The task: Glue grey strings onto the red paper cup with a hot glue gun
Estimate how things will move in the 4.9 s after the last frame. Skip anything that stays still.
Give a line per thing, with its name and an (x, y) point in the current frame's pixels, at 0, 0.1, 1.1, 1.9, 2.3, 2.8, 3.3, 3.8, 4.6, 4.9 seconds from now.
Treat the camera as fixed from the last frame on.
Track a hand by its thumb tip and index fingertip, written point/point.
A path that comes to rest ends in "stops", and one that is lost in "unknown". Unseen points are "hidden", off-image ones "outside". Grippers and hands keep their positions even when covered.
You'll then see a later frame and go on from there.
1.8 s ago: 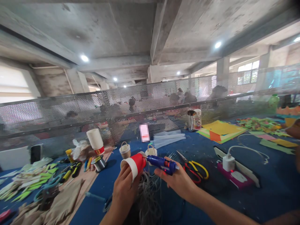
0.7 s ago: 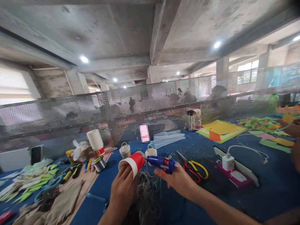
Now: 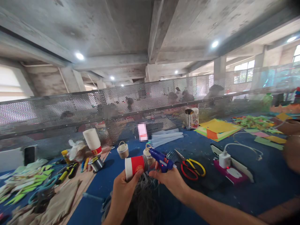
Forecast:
red and white paper cup: (135, 167) (137, 168) (142, 172) (144, 175) (144, 175) (144, 175) (143, 175) (143, 175) stops
blue hot glue gun: (161, 159) (161, 160) (166, 153) (167, 151) (169, 150) (166, 152) stops
bundle of grey string: (145, 196) (145, 197) (146, 200) (147, 202) stops
left hand: (143, 169)/(141, 169) (145, 170)/(142, 173) (149, 175)/(146, 179) (151, 179)/(148, 181) (152, 180)/(147, 182) (152, 181)/(146, 182) (151, 181)/(146, 180) (152, 182)/(147, 180) (146, 179)/(145, 187) (149, 180)/(148, 183)
right hand: (149, 173)/(155, 169) (151, 171)/(155, 171) (156, 161)/(159, 163) (158, 159)/(161, 160) (159, 159)/(161, 159) (156, 162)/(160, 161) (157, 163)/(160, 162) (156, 165)/(159, 163) stops

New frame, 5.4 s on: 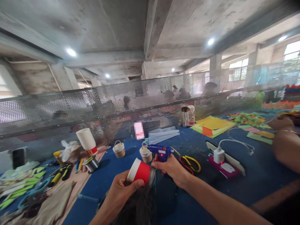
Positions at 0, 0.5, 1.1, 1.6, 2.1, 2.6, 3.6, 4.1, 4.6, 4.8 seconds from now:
red and white paper cup: (141, 173) (141, 172) (140, 172) (140, 172) (141, 173) (141, 172) (141, 172) (142, 172) (138, 167) (140, 168)
left hand: (144, 180)/(144, 181) (144, 180)/(144, 179) (143, 180)/(143, 179) (143, 180)/(144, 178) (144, 181)/(144, 179) (144, 179)/(144, 170) (142, 177)/(142, 181) (142, 180)/(145, 176) (141, 174)/(141, 169) (142, 175)/(142, 166)

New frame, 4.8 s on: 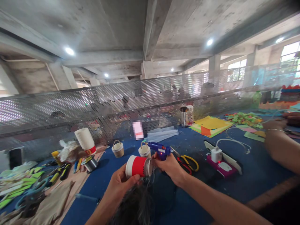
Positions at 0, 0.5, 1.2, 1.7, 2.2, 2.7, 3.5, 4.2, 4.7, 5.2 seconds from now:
red and white paper cup: (139, 167) (135, 167) (124, 162) stops
blue hot glue gun: (160, 149) (160, 150) (153, 161) (152, 163) (152, 163) (153, 162) (154, 160) (153, 161) (154, 159) (155, 158)
left hand: (141, 174)/(140, 166) (138, 168)/(140, 167) (131, 165)/(128, 163) (129, 163)/(127, 160) (129, 163)/(126, 161) (130, 164)/(127, 159) (132, 167)/(130, 159) (130, 165)/(127, 158) (132, 166)/(131, 158) (132, 167)/(132, 158)
right hand: (150, 160)/(153, 159) (151, 158)/(153, 159) (147, 167)/(148, 172) (146, 171)/(150, 177) (146, 171)/(151, 177) (146, 169)/(150, 175) (147, 166)/(152, 173) (146, 168)/(151, 174) (148, 166)/(152, 173) (148, 164)/(151, 171)

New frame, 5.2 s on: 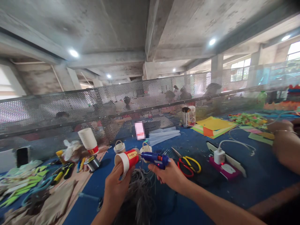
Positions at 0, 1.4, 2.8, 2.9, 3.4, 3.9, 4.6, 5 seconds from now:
red and white paper cup: (127, 161) (131, 160) (140, 169) (140, 170) (141, 170) (140, 172) (139, 172) (135, 166)
blue hot glue gun: (156, 159) (164, 149) (162, 153) (162, 153) (161, 154) (160, 155) (159, 154) (161, 151)
bundle of grey string: (139, 194) (141, 194) (144, 199) (144, 200) (143, 200) (142, 200) (142, 200) (140, 196)
left hand: (133, 167)/(133, 158) (135, 168)/(134, 159) (144, 176)/(144, 172) (144, 176)/(144, 171) (144, 177)/(144, 173) (142, 179)/(142, 170) (142, 178)/(142, 174) (138, 169)/(138, 163)
right hand: (150, 165)/(153, 172) (153, 156)/(156, 159) (152, 159)/(158, 157) (152, 159)/(158, 157) (153, 160)/(157, 157) (153, 163)/(156, 159) (152, 163)/(155, 159) (150, 161)/(155, 160)

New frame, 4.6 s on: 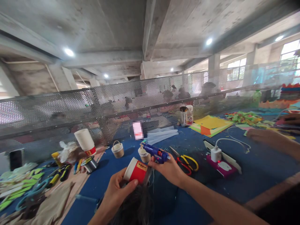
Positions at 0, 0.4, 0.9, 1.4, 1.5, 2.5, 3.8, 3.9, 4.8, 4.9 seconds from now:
red and white paper cup: (137, 172) (133, 166) (135, 165) (135, 168) (135, 169) (138, 173) (133, 170) stops
blue hot glue gun: (157, 154) (158, 151) (156, 156) (160, 151) (161, 150) (161, 149) (158, 152) stops
bundle of grey string: (139, 200) (138, 195) (140, 195) (139, 197) (139, 196) (139, 201) (141, 193) (141, 192) (141, 193) (140, 195)
left hand: (140, 178)/(139, 174) (135, 169)/(136, 163) (140, 169)/(137, 164) (140, 169)/(139, 167) (140, 170)/(139, 168) (140, 179)/(141, 174) (132, 168)/(134, 163) (133, 169)/(134, 162) (134, 170)/(136, 162) (133, 169)/(137, 164)
right hand: (149, 163)/(153, 159) (148, 160)/(153, 159) (146, 167)/(150, 160) (151, 159)/(153, 157) (151, 158)/(154, 158) (155, 156)/(154, 155) (150, 160)/(153, 161) stops

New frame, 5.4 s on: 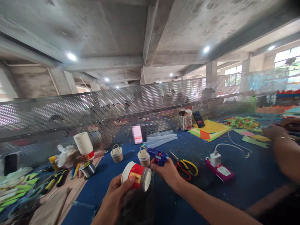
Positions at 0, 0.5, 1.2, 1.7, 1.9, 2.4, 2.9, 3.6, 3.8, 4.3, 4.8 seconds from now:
red and white paper cup: (136, 177) (137, 179) (135, 177) (135, 174) (135, 172) (137, 171) (136, 174) (136, 172) (135, 171) (130, 170) (119, 162)
blue hot glue gun: (158, 156) (158, 156) (157, 157) (159, 154) (158, 155) (157, 159) (154, 163) (154, 160) (154, 160) (159, 153) (155, 162)
bundle of grey string: (139, 204) (139, 205) (139, 204) (138, 202) (139, 201) (141, 202) (141, 202) (139, 202) (138, 203) (134, 204) (133, 199)
left hand: (137, 176)/(140, 175) (139, 180)/(141, 182) (137, 181)/(139, 183) (137, 177)/(139, 178) (138, 176)/(139, 177) (142, 178)/(138, 166) (144, 178)/(139, 169) (142, 179)/(140, 170) (139, 178)/(139, 168) (130, 169)/(134, 166) (120, 163)/(122, 159)
right hand: (151, 165)/(152, 165) (152, 164)/(152, 164) (148, 167)/(151, 166) (151, 161)/(152, 162) (151, 160)/(152, 163) (148, 168)/(150, 167) (146, 173)/(149, 171) (146, 171)/(148, 168) (146, 171)/(149, 170) (150, 162)/(153, 163) (146, 172)/(149, 173)

